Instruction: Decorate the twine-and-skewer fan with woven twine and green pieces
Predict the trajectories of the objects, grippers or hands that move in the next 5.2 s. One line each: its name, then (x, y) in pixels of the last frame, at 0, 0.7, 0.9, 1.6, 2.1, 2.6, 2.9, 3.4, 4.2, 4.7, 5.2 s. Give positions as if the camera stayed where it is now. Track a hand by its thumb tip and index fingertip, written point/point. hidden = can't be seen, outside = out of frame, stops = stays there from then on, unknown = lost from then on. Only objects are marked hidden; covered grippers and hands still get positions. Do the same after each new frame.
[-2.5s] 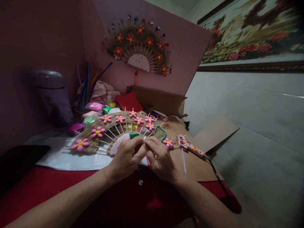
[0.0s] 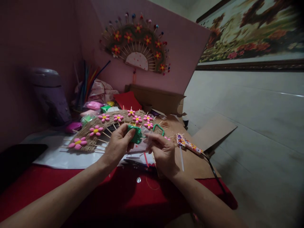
left hand: (137, 128)/(135, 133) (139, 129)/(134, 135) (137, 128)/(132, 136) (136, 127)/(132, 135) (142, 133)/(144, 132) (139, 132)/(140, 133) (140, 132)/(140, 133) (143, 134)/(142, 136) (141, 133)/(141, 133) (140, 135)/(139, 134) (140, 133)/(138, 133)
right hand: (149, 143)/(144, 135) (146, 144)/(139, 136) (146, 144)/(138, 141) (145, 151)/(134, 144) (151, 138)/(148, 132) (146, 143)/(144, 136) (146, 144)/(144, 137) (149, 142)/(147, 138) (148, 141)/(146, 136) (143, 144)/(142, 136) (147, 138)/(145, 135)

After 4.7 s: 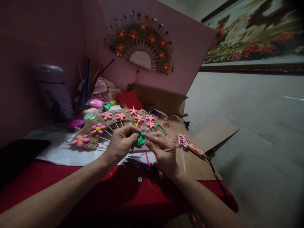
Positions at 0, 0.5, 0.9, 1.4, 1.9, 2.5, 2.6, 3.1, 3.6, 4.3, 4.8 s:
clear plastic bag of green clay: (141, 141) (142, 139) (140, 137) (139, 134) (140, 132) (136, 137) (144, 137) (139, 138) stops
left hand: (143, 134)/(142, 133) (143, 132)/(141, 132) (139, 129)/(138, 128) (142, 136)/(141, 143) (144, 145)/(143, 152) (146, 147)/(145, 154) (144, 139)/(142, 143) (144, 132)/(141, 137) (143, 130)/(141, 138) (145, 132)/(142, 137) (143, 131)/(142, 137)
right hand: (146, 143)/(145, 135) (149, 138)/(147, 135) (154, 137)/(146, 135) (148, 150)/(141, 132) (150, 146)/(143, 133) (150, 146)/(143, 139) (152, 144)/(146, 136) (149, 144)/(144, 139) (148, 144)/(144, 134) stops

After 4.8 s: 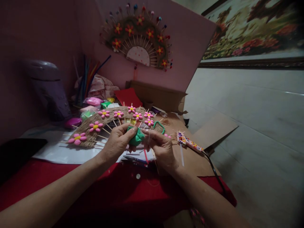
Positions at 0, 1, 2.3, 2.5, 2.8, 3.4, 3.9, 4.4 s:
left hand: (139, 128)/(139, 134) (138, 129)/(137, 135) (141, 132)/(138, 133) (140, 133)/(139, 134) (140, 134)/(138, 134) (141, 134)/(137, 131) (142, 136)/(138, 131) (140, 140)/(136, 133)
right hand: (146, 139)/(142, 132) (144, 144)/(138, 135) (147, 144)/(137, 134) (148, 145)/(137, 135) (146, 145)/(138, 140) (145, 141)/(140, 133) (143, 138)/(140, 140) (142, 143)/(136, 134)

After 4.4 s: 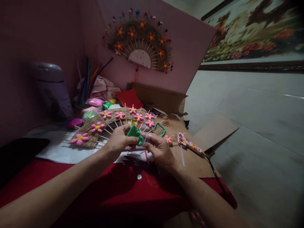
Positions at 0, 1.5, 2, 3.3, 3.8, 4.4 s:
left hand: (141, 140)/(137, 134) (140, 133)/(135, 130) (143, 137)/(139, 133) (140, 136)/(138, 132) (141, 133)/(141, 134) (139, 133)/(139, 136)
right hand: (143, 144)/(138, 135) (146, 138)/(145, 134) (149, 137)/(148, 135) (157, 127)/(153, 129) (144, 140)/(145, 136) (144, 142)/(141, 135)

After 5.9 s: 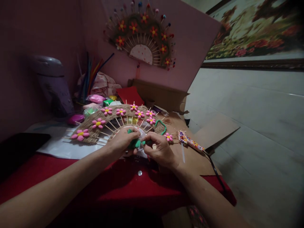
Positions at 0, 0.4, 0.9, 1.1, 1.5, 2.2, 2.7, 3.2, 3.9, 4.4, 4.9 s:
clear plastic bag of green clay: (135, 142) (133, 138) (122, 162) stops
small lump of green clay: (143, 144) (154, 131) (154, 135) (156, 135) (151, 135) (146, 133) (142, 130) (142, 130) (142, 129) (140, 133) hidden
left hand: (143, 134)/(141, 135) (140, 130)/(138, 132) (135, 144)/(131, 146) (139, 136)/(137, 139) (144, 130)/(144, 132) (148, 139)/(148, 138) (143, 129)/(147, 124) (146, 132)/(152, 126) (143, 125)/(144, 131) (145, 126)/(146, 135) (143, 125)/(144, 133)
right hand: (143, 145)/(140, 142) (154, 132)/(152, 127) (155, 138)/(152, 134) (155, 135)/(154, 136) (153, 131)/(146, 133) (155, 129)/(141, 127) (154, 131)/(146, 132) (155, 132)/(148, 137) (152, 130)/(149, 139) (158, 125)/(155, 133) (159, 125)/(157, 133)

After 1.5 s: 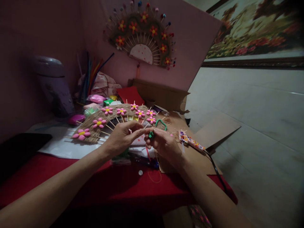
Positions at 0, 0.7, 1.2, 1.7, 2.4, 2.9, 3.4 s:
small lump of green clay: (152, 135) (146, 132) (142, 130) (143, 130) (143, 129) (141, 133) hidden
left hand: (144, 130)/(145, 132) (148, 138)/(149, 138) (143, 129)/(148, 123) (146, 132)/(153, 126) (144, 125)/(144, 131) (146, 126)/(146, 135) (144, 125)/(145, 132)
right hand: (154, 131)/(147, 133) (156, 129)/(141, 126) (155, 130)/(147, 131) (156, 131)/(148, 137) (153, 129)/(150, 139) (159, 124)/(156, 133) (159, 125)/(157, 133)

